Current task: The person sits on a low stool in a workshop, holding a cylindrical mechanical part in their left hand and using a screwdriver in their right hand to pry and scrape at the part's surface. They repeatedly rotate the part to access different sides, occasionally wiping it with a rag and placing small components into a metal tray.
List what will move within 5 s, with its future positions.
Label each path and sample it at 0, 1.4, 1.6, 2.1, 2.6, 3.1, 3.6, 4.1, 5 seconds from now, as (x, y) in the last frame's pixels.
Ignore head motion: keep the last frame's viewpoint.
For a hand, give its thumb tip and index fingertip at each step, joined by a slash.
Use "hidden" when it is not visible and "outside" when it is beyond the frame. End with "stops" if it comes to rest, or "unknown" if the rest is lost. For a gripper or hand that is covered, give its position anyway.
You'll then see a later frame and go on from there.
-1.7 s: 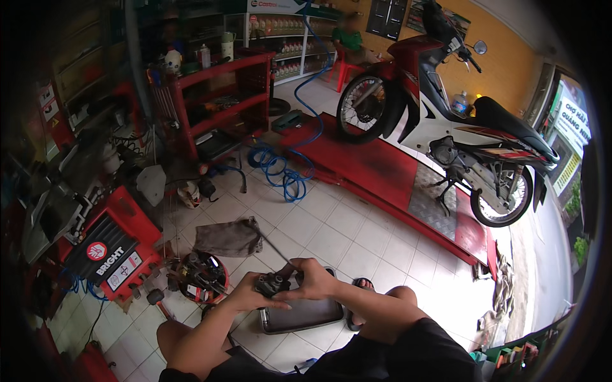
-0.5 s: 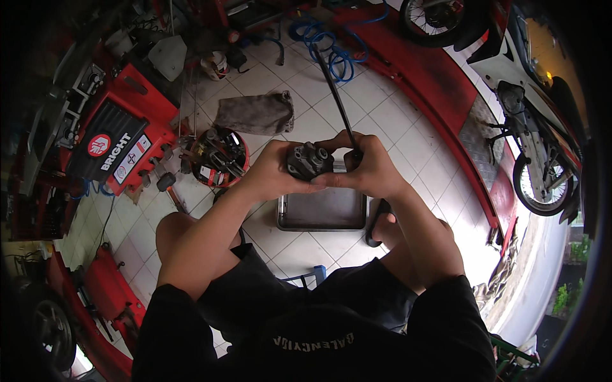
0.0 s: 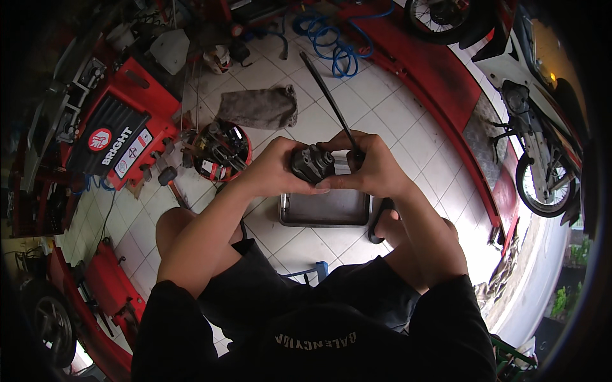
dark metal cylindrical starter motor: (312, 164) (306, 179) (306, 179) (307, 179) (297, 146) (299, 157) (318, 144) (316, 149) (274, 138)
long screwdriver with red and black handle: (349, 134) (330, 166) (331, 165) (334, 158) (351, 124) (341, 144) (362, 138) (359, 143) (348, 132)
left hand: (323, 198)/(317, 170) (317, 201)/(304, 176) (316, 202)/(310, 175) (320, 201)/(307, 178) (319, 171)/(316, 145) (319, 179)/(314, 150) (317, 160)/(311, 130) (333, 160)/(329, 143) (302, 151)/(289, 121)
right hand: (330, 189)/(325, 151) (324, 199)/(312, 160) (327, 200)/(313, 161) (324, 200)/(314, 164) (322, 142)/(326, 135) (324, 143)/(318, 163) (339, 137)/(338, 158) (335, 141)/(335, 164) (328, 137)/(325, 159)

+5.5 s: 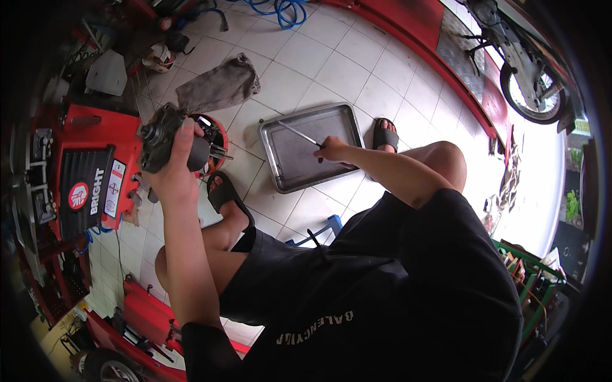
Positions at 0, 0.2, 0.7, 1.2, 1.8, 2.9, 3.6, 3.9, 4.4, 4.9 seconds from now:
dark metal cylindrical starter motor: (174, 140) (170, 141) (171, 146) (182, 142) (174, 139) (184, 145) (178, 158) (183, 149) (192, 145) (195, 150)
long screwdriver with red and black handle: (317, 144) (315, 153) (298, 174) (289, 166) (291, 168) (295, 167) (290, 169) (294, 170) (308, 158) (322, 73)
left hand: (186, 128)/(179, 116) (182, 127)/(176, 117) (146, 121)/(169, 117) (160, 114)/(185, 114) (203, 131)/(182, 112) (129, 133)/(188, 104) (147, 148)/(187, 120) (162, 134)/(194, 114) (173, 122)/(197, 111) (172, 121)/(198, 115)
right hand: (312, 154)/(320, 158) (310, 160)/(316, 163) (292, 181)/(298, 181) (279, 171)/(290, 173) (287, 177)/(294, 173) (289, 176)/(292, 172) (290, 177)/(294, 176) (286, 177)/(296, 173) (299, 170)/(302, 167) (307, 91)/(309, 91)

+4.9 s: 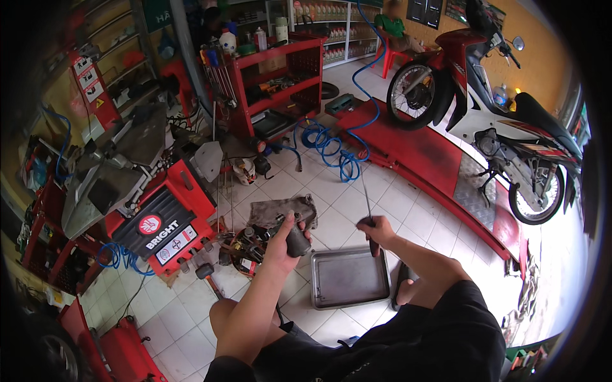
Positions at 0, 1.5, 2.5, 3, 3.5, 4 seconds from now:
dark metal cylindrical starter motor: (292, 237) (349, 231) (339, 240) (336, 244) (338, 244) (343, 245)
long screwdriver with red and black handle: (370, 216) (371, 207) (356, 232) (351, 236) (352, 241) (358, 242)
left hand: (287, 214)/(299, 218) (343, 214)/(358, 216) (328, 215)/(344, 219) (325, 219)/(343, 224) (327, 218)/(344, 223) (331, 219)/(348, 228)
right hand: (359, 227)/(360, 228) (366, 221)/(366, 218) (365, 235)/(364, 222) (358, 240)/(361, 219) (360, 239)/(361, 220) (363, 235)/(366, 223)

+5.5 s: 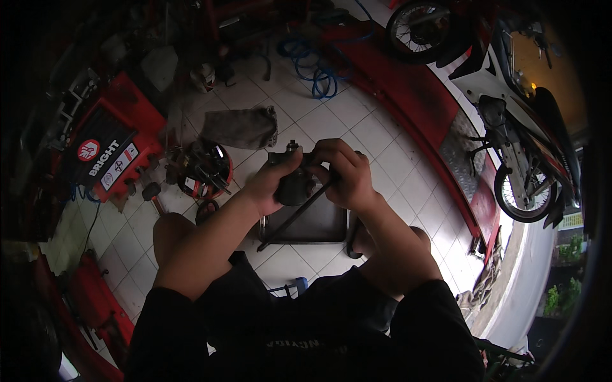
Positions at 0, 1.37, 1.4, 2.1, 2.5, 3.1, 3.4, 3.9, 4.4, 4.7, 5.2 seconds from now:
dark metal cylindrical starter motor: (293, 177) (224, 154) (225, 154) (223, 153) (227, 154) (231, 157) (232, 157) (244, 158) (249, 164) (248, 175) (252, 177)
long screwdriver with red and black handle: (318, 195) (328, 161) (328, 162) (330, 171) (330, 173) (336, 178) (337, 180) (339, 183) (346, 185) (327, 207) (348, 200)
left hand: (288, 148)/(311, 159) (255, 180)/(245, 131) (255, 183)/(245, 132) (253, 178)/(243, 132) (255, 182)/(245, 133) (260, 182)/(248, 136) (263, 183)/(251, 138) (271, 186)/(262, 142) (275, 192)/(268, 148) (276, 203)/(269, 159) (278, 207)/(273, 162)
right hand: (312, 169)/(318, 158) (346, 169)/(332, 150) (348, 171)/(331, 150) (329, 178)/(330, 163) (330, 179)/(330, 166) (333, 178)/(338, 172) (332, 183)/(341, 177) (327, 185)/(335, 176) (326, 188)/(327, 180) (314, 211)/(317, 213) (316, 203)/(318, 192)

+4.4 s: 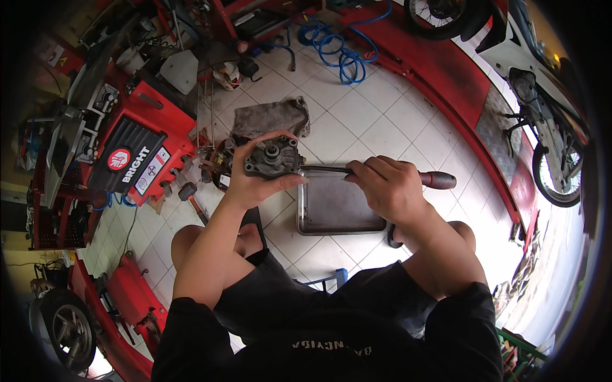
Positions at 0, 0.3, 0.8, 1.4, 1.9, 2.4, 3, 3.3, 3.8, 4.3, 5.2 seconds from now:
dark metal cylindrical starter motor: (274, 158) (274, 169) (279, 171) (284, 173) (253, 146) (234, 155) (233, 155) (235, 159) (285, 184) (303, 183) (308, 198)
long screwdriver with red and black handle: (378, 174) (359, 198) (382, 189) (374, 198) (366, 208) (324, 218) (331, 203) (343, 149) (375, 179) (371, 192) (370, 196)
left hand: (303, 185)/(292, 139) (305, 197)/(295, 151) (307, 201)/(300, 154) (309, 202)/(304, 152) (278, 158)/(264, 122) (254, 118)/(248, 124) (236, 128)/(247, 129) (198, 143)/(257, 126) (261, 186)/(315, 161) (297, 192)/(329, 167) (289, 184)/(331, 191)
right hand: (358, 177)/(357, 169) (347, 203)/(349, 204) (348, 193)/(349, 182) (347, 200)/(346, 196) (343, 207)/(355, 214) (321, 222)/(321, 219) (318, 209)/(322, 206) (316, 160)/(322, 156) (318, 200)/(323, 184) (334, 197)/(338, 183) (329, 202)/(335, 185)

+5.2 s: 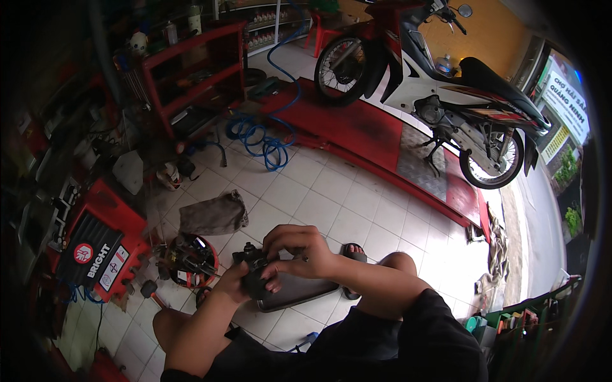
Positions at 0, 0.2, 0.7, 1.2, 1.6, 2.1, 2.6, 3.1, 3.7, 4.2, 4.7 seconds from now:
dark metal cylindrical starter motor: (253, 270) (252, 272) (248, 272) (246, 271) (249, 271) (245, 266) (207, 250) (211, 253) (212, 251) (212, 252) (217, 258)
long screwdriver with red and black handle: (298, 256) (297, 256) (292, 255) (288, 253) (287, 254) (295, 227) (293, 228) (296, 231) (298, 230) (298, 230) (303, 233)
left hand: (236, 262)/(270, 262) (233, 258)/(267, 264) (229, 257)/(262, 262) (226, 257)/(260, 256) (229, 256)/(265, 256) (219, 253)/(262, 250) (236, 261)/(216, 226) (240, 265)/(219, 229) (240, 264)/(220, 228) (241, 266)/(220, 229) (247, 274)/(225, 233)
right hand: (269, 269)/(269, 255) (268, 269)/(267, 256) (267, 267)/(266, 258) (265, 264)/(264, 255) (264, 260)/(263, 251) (275, 235)/(270, 222) (286, 231)/(292, 224) (289, 236)/(291, 226) (291, 235)/(291, 227) (292, 237)/(291, 228) (293, 240)/(294, 233)

